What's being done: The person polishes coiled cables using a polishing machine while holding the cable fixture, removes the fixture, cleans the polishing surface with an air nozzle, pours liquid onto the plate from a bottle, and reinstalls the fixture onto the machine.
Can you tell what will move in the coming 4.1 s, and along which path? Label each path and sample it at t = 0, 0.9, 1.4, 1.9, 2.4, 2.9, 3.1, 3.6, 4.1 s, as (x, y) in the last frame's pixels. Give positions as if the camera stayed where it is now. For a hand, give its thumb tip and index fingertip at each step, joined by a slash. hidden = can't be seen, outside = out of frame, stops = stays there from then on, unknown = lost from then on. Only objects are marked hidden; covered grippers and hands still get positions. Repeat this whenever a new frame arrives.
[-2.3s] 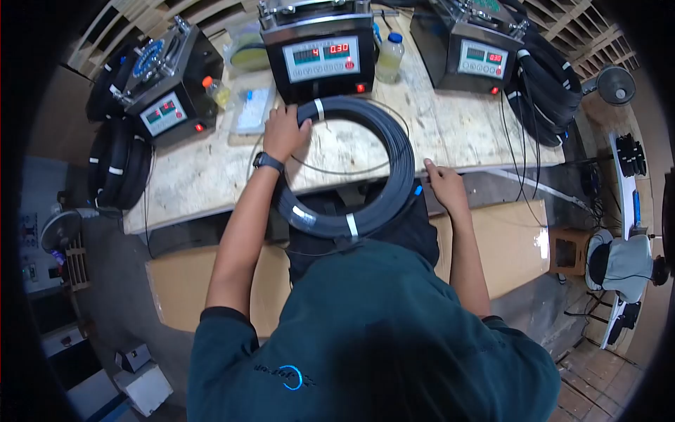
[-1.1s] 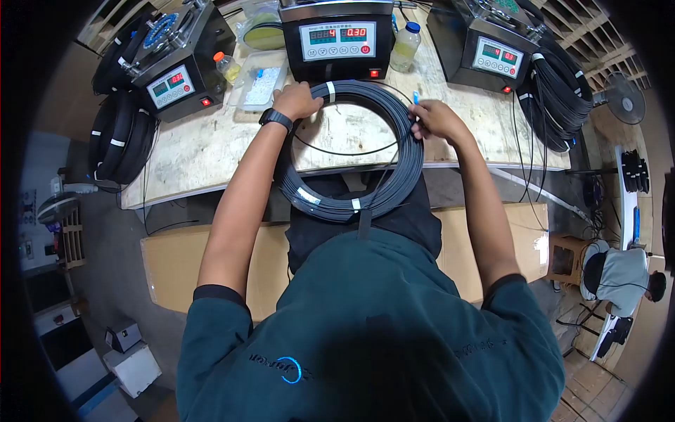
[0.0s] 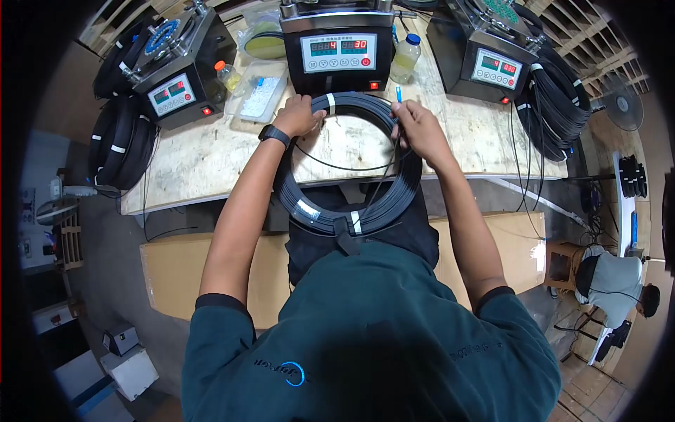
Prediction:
black cable coil with white tape and blue connectors: (348, 164) (345, 158) (336, 173) (345, 164) (345, 159) (346, 164) (346, 168) (337, 93) (334, 42)
left hand: (324, 113)/(307, 104) (323, 202)/(318, 193) (278, 236)/(276, 232) (310, 183)/(304, 183) (335, 106)/(319, 101) (322, 119)/(311, 103) (321, 126)/(309, 112) (295, 60)/(266, 29) (302, 65)/(272, 36)
right hand: (395, 104)/(393, 121) (405, 110)/(395, 119) (401, 132)/(391, 141) (412, 79)/(398, 86) (363, 95)/(365, 89) (362, 102)/(368, 91) (362, 128)/(373, 98) (369, 46)/(381, 19) (389, 45)/(388, 16)

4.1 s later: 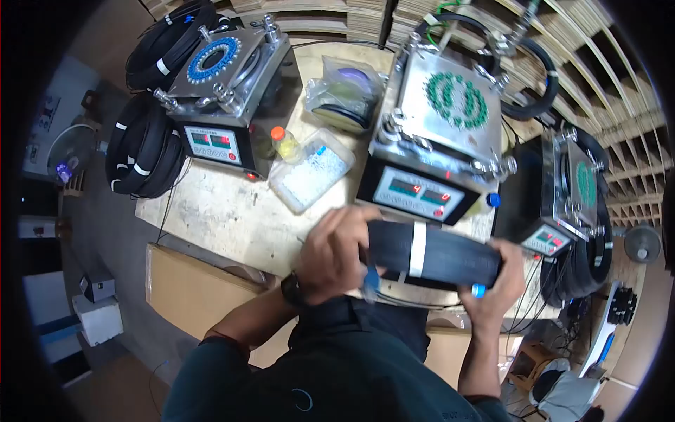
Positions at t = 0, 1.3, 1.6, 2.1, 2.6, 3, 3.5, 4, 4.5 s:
black cable coil with white tape and blue connectors: (427, 256) (156, 164) (170, 182) (163, 128) (189, 121) (180, 121) (189, 107) (186, 94) (187, 95)
left hand: (382, 252)/(367, 231) (155, 165)/(142, 145) (154, 174)/(138, 159) (140, 101)/(132, 93) (149, 82)/(158, 84) (124, 76)/(132, 74) (184, 26)/(193, 30) (188, 27)/(197, 18) (187, 33)/(196, 26)
right hand: (472, 268)/(493, 245) (178, 165)/(171, 125) (212, 193)/(218, 166) (183, 94)/(224, 51) (241, 66)/(258, 54) (381, 71)/(381, 69) (214, 24)/(223, 21) (223, 31)/(233, 29) (221, 28)/(231, 24)

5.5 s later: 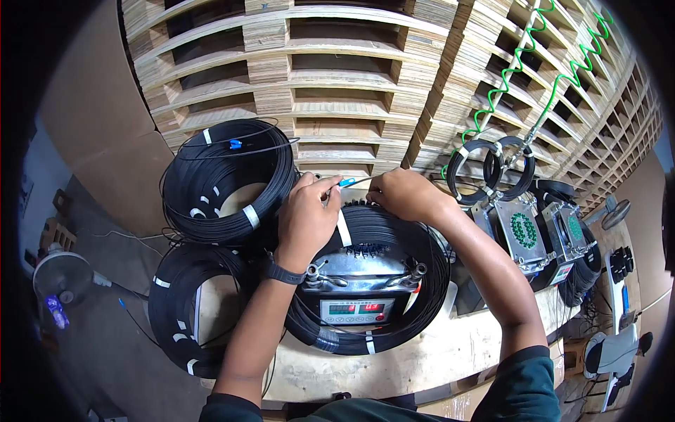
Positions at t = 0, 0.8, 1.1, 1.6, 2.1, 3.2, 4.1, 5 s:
left hand: (337, 190)/(341, 179) (342, 189)/(345, 178) (341, 191)/(341, 184) (340, 194)/(335, 186) (351, 195)/(350, 185) (351, 191)/(347, 189) (351, 189)/(347, 188) (353, 195)/(345, 195)
right hand: (371, 197)/(379, 196) (370, 202)/(379, 194) (368, 201)/(374, 193) (359, 198)/(351, 192) (357, 201)/(354, 198) (357, 201)/(352, 196) (353, 201)/(351, 195) (353, 202)/(356, 197)

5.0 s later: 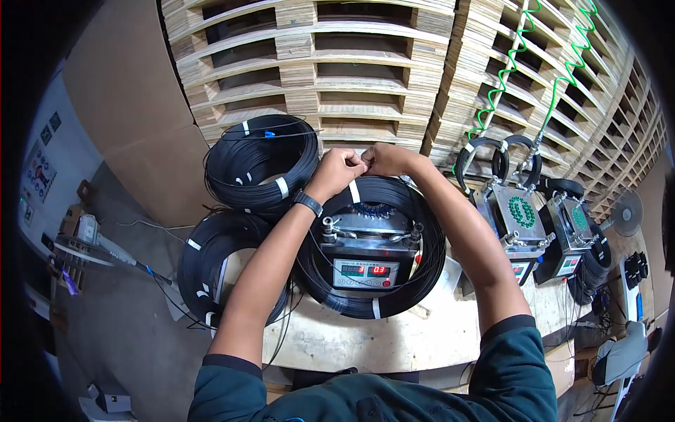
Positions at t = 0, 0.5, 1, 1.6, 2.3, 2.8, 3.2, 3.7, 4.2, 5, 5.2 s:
left hand: (364, 169)/(358, 169) (361, 168)/(357, 169) (362, 163)/(351, 165) (345, 158)/(324, 153) (338, 157)/(331, 158) (335, 157)/(331, 154) (334, 163)/(335, 150) (352, 152)/(347, 153) (336, 151)/(330, 155) (322, 150)/(324, 150) (320, 151)/(321, 150)
right hand: (364, 176)/(367, 173) (365, 175)/(367, 173) (364, 177)/(365, 175) (388, 161)/(398, 159) (411, 158)/(410, 161) (411, 151)/(412, 162) (420, 126)/(419, 122) (383, 180)/(389, 170) (382, 178)/(389, 177) (384, 180)/(396, 177) (384, 180)/(395, 179)

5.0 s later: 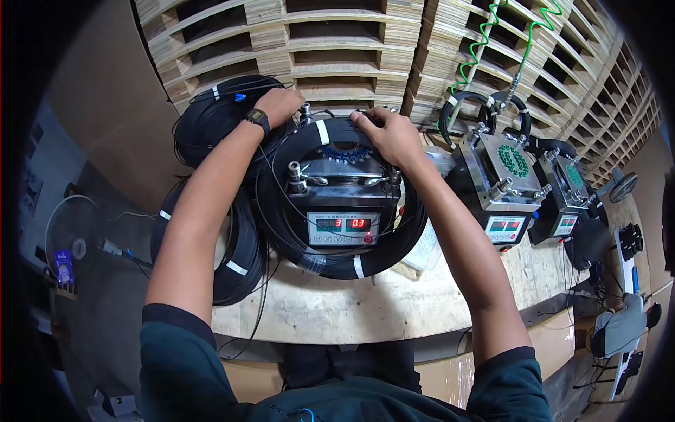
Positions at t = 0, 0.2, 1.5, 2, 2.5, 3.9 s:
left hand: (291, 102)/(293, 102) (289, 103)/(290, 102) (283, 202)/(286, 195) (277, 199)/(281, 190) (277, 199)/(280, 189) (288, 188)/(270, 192)
right hand: (354, 117)/(369, 118) (354, 117)/(369, 120) (361, 191)/(374, 182) (372, 198)/(383, 198) (411, 200)/(419, 192) (406, 200)/(422, 196)

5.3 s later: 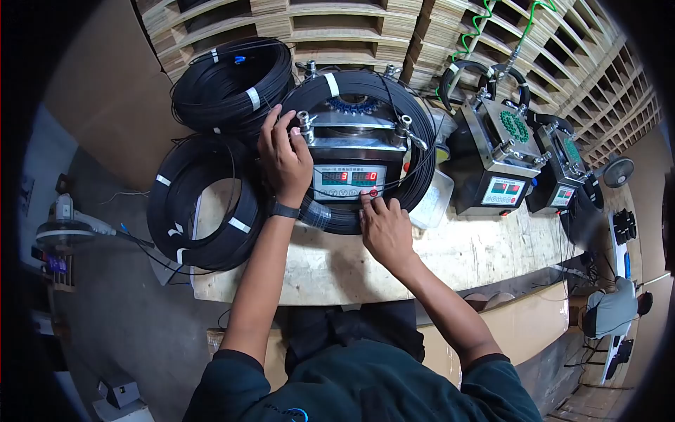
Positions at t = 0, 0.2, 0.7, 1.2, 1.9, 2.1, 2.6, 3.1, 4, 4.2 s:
right hand: (365, 215)/(367, 194) (364, 216)/(367, 196) (359, 223)/(367, 200) (375, 51)/(395, 52) (385, 59)/(396, 78) (388, 62)/(403, 85) (391, 62)/(403, 83) (381, 63)/(389, 87) unknown

